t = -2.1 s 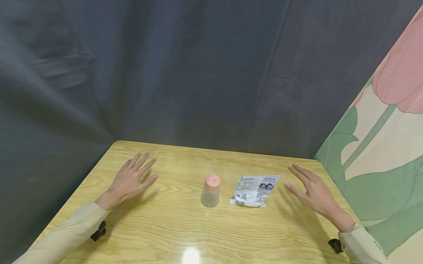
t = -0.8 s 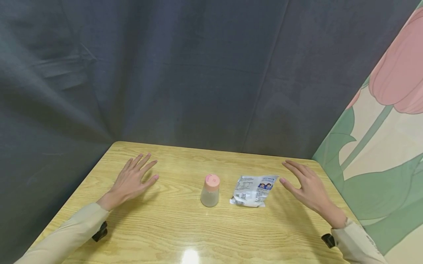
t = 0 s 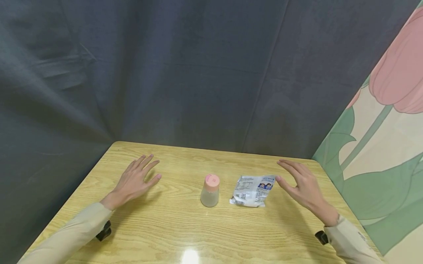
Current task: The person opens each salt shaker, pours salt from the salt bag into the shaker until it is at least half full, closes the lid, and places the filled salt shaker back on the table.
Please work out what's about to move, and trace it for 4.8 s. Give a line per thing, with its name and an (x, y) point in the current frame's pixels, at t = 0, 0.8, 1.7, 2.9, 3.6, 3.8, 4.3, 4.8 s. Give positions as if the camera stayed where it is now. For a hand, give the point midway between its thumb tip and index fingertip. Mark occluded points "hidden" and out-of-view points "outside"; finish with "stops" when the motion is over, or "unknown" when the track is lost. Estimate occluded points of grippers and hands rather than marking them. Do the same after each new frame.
right hand: (282, 171) (274, 173) (266, 173) (257, 174) (249, 176) (246, 176) (239, 180) (232, 183)

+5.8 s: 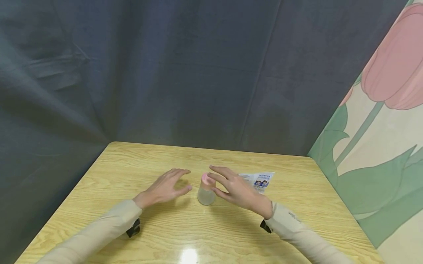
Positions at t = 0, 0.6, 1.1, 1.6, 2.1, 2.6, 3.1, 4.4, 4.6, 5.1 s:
left hand: (196, 179) (204, 185) (211, 188) (218, 192) stops

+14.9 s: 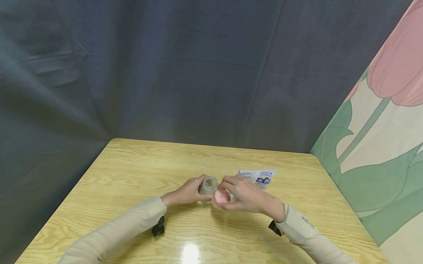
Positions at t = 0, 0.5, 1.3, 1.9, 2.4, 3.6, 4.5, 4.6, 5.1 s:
pink salt shaker lid: (221, 197) (222, 202) (221, 206) (221, 209) (220, 209) (220, 211) stops
right hand: (223, 198) (223, 203) (222, 208) (221, 210) (221, 211) (221, 213) (221, 206) (221, 205) (224, 201)

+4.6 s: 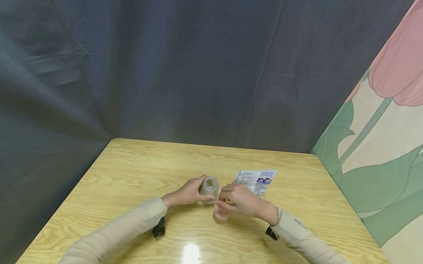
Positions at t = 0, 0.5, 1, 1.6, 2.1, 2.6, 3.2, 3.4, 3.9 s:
right hand: (222, 205) (225, 201) (226, 196) (228, 186) (235, 183) (244, 175) (258, 170) (262, 168) (269, 166)

